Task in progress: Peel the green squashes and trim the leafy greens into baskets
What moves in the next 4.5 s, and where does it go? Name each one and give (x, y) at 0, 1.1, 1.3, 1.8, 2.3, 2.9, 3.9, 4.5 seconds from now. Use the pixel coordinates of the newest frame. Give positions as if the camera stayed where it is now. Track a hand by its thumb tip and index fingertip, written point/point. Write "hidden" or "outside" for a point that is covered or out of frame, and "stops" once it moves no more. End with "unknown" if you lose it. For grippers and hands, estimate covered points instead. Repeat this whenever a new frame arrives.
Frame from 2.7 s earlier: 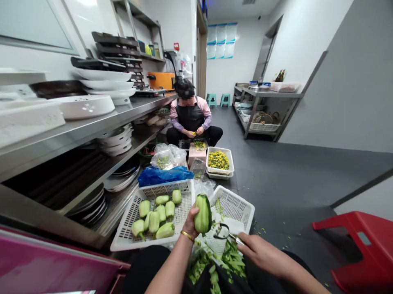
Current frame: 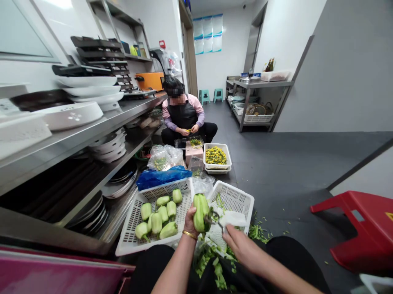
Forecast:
green squash: (201, 213) (205, 213) (198, 209) (192, 207) (192, 206) (194, 206) (152, 200) (152, 200)
metal vegetable peeler: (216, 220) (210, 201) (226, 253) (215, 244) (216, 238) (207, 215) hidden (246, 261)
left hand: (196, 207)/(200, 196) (199, 209)/(197, 192) (193, 205)/(192, 192) (186, 201)/(192, 194) (185, 201)/(191, 194) (187, 200)/(192, 198) (221, 227)/(216, 223) (219, 237)/(216, 233)
right hand: (224, 235)/(224, 241) (218, 215)/(219, 221) (232, 262)/(233, 270) (223, 252)/(223, 257) (222, 249)/(223, 254) (216, 232)/(215, 232) unknown

